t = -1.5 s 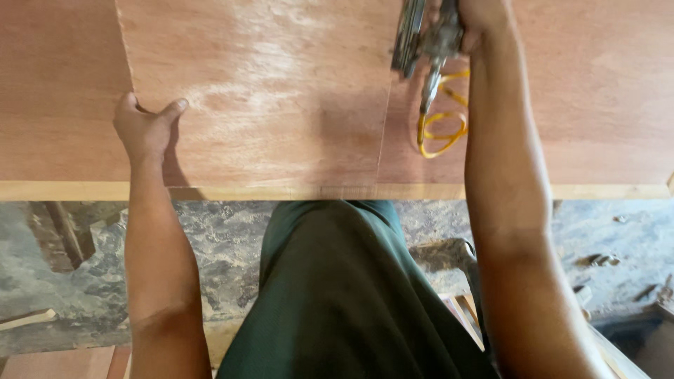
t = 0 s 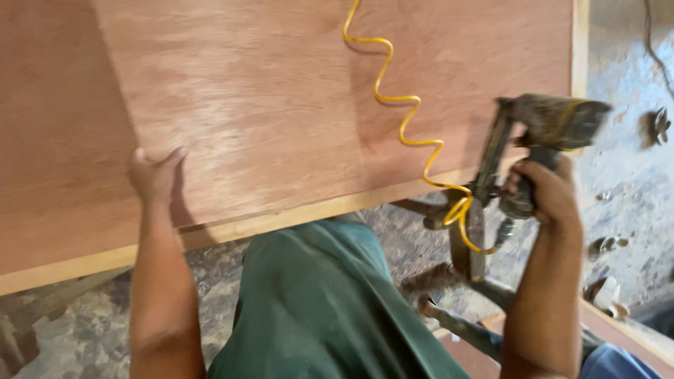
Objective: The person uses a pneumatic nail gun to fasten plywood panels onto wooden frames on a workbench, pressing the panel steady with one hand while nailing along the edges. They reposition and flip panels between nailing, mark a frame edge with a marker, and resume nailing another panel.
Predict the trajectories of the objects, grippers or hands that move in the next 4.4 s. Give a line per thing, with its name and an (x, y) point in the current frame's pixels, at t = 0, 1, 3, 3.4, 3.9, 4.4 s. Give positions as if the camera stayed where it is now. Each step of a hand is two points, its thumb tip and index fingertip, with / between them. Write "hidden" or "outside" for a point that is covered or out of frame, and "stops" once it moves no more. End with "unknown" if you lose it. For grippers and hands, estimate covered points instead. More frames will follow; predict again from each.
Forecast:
pneumatic nail gun: (532, 147) (471, 141) (578, 124) (541, 92) (472, 128) (446, 153)
small plywood sheet: (237, 95) (306, 80) (321, 84) (321, 84) (315, 96) (261, 82)
yellow coiled air hose: (411, 105) (431, 29) (487, 21) outside (476, 22) (493, 24)
left hand: (189, 140)/(164, 135) (243, 155)/(221, 153) outside (290, 98)/(259, 81) (257, 155)/(210, 164) (209, 142)/(179, 158)
right hand: (517, 165)/(519, 153) (464, 155)/(467, 158) (560, 153)/(559, 146) (542, 127)/(541, 117) (479, 157)/(479, 151) (459, 181)/(457, 166)

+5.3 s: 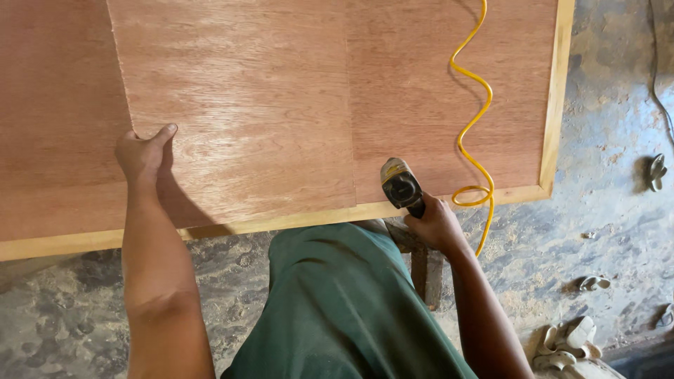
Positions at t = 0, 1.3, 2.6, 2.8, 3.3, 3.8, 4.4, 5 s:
pneumatic nail gun: (402, 187) (406, 194) outside (366, 18) (381, 134) (381, 204) (504, 158) (526, 138)
small plywood sheet: (240, 89) (243, 116) (230, 87) (233, 91) (237, 107) (243, 111) (338, 96) (365, 104)
yellow coiled air hose: (484, 100) (460, 154) (403, 83) (422, 40) (425, 78) (430, 116) (519, 65) (496, 60)
left hand: (176, 121)/(159, 127) (173, 121)/(156, 121) (177, 124)/(155, 137) (178, 125)/(154, 139) (176, 125)/(157, 131) (174, 124)/(156, 122) (270, 117)/(247, 124) (295, 128)/(276, 136)
right hand: (409, 218)/(414, 204) (409, 226)/(417, 214) outside (352, 2)/(353, 1) (368, 150)/(365, 141) (373, 221)/(375, 218) (498, 178)/(501, 177) (519, 160)/(521, 157)

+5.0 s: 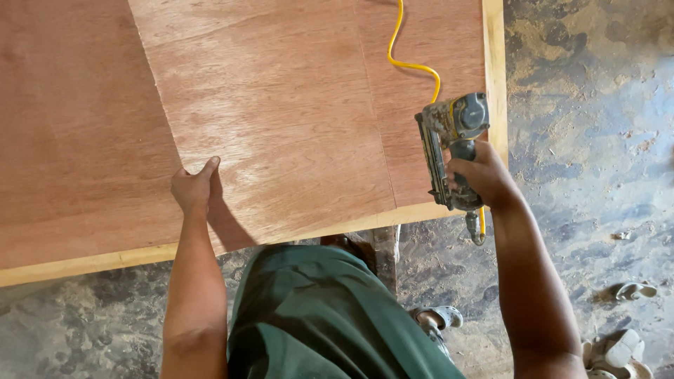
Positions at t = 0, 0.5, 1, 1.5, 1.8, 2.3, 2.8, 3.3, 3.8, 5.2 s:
pneumatic nail gun: (453, 142) (449, 154) (439, 177) (442, 177) (439, 179) (439, 176) (440, 178) (442, 175) (433, 159) (412, 128)
yellow coiled air hose: (405, 63) (406, 72) (437, 105) (440, 106) (436, 95) (419, 88) (417, 89) (437, 99) (428, 82) (397, 62)
left hand: (219, 152)/(205, 162) (219, 150)/(205, 161) (214, 146)/(201, 151) (212, 143)/(198, 149) (213, 142)/(198, 147) (214, 144)/(200, 147) (213, 145)/(200, 152) (208, 146)/(197, 151) (211, 147)/(198, 153) (216, 149)/(199, 160)
right hand: (448, 166)/(450, 162) (444, 177)/(445, 173) (437, 198)/(437, 195) (439, 200)/(440, 198) (438, 198)/(437, 196) (435, 196)/(437, 194) (436, 198)/(437, 195) (440, 198)/(443, 196) (431, 180)/(430, 177) (404, 144)/(400, 137)

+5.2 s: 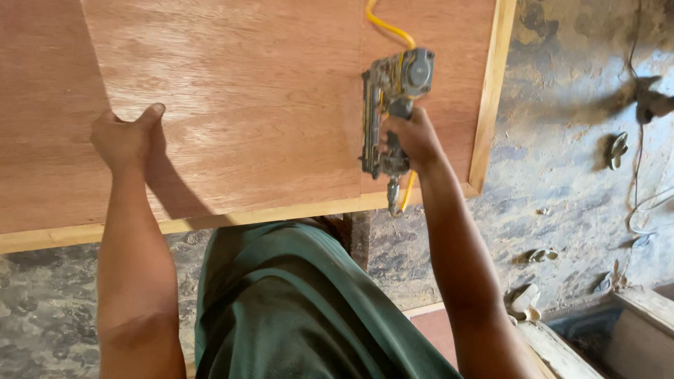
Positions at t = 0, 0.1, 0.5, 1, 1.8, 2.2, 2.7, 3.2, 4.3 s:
pneumatic nail gun: (394, 105) (392, 127) (385, 183) (395, 163) outside outside outside outside outside
small plywood sheet: (232, 74) (231, 74) (228, 76) (229, 57) outside outside outside outside outside
yellow coiled air hose: (388, 27) (386, 52) (378, 86) (366, 28) outside outside hidden outside hidden
left hand: (161, 104)/(138, 115) (160, 105)/(139, 115) (158, 100)/(140, 104) (136, 112)/(121, 125) outside outside outside outside outside
right hand: (384, 122)/(380, 113) (383, 144)/(380, 136) (380, 203)/(379, 197) (384, 188)/(384, 181) outside outside outside outside outside

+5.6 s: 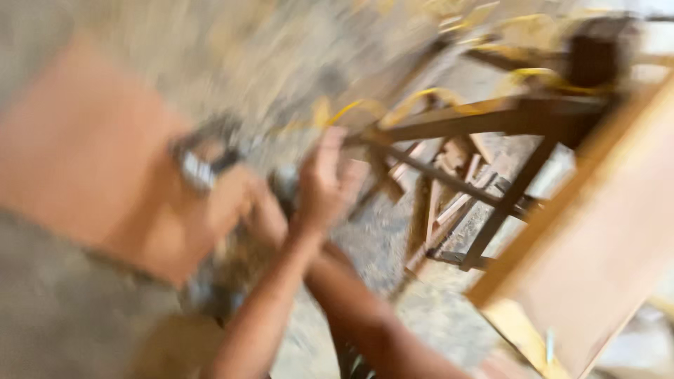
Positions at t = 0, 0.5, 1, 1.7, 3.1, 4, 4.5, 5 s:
large wood-framed plywood panel: (611, 253) (611, 253) (611, 253) (611, 253) (611, 253) outside outside outside
yellow coiled air hose: (495, 63) (567, 36) (369, 4) outside stops
silver strip of nails: (550, 345) (550, 345) (523, 348) hidden hidden hidden hidden hidden
left hand: (366, 153)/(344, 115) (580, 114)/(584, 20) (383, 13)/(361, 12) (159, 327)/(153, 315) outside outside outside outside
right hand: (238, 204)/(220, 175) (394, 330)/(384, 304) (504, 341)/(520, 337) (312, 254)/(313, 245) (596, 119)/(560, 83) (596, 155)/(570, 149) outside unknown

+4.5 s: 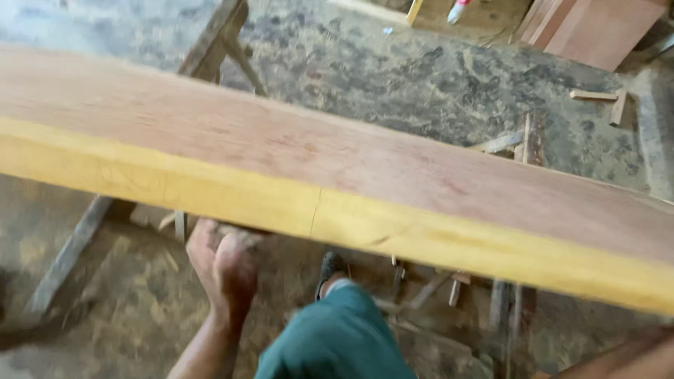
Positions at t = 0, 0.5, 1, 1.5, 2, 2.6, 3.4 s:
large wood-framed plywood panel: (326, 163) (412, 81) (380, 62) (374, 82) (364, 145) (331, 182) (344, 168)
left hand: (226, 226)/(236, 199) outside outside outside (363, 45)/(339, 42) (355, 83)/(335, 76) (360, 141)/(354, 115)

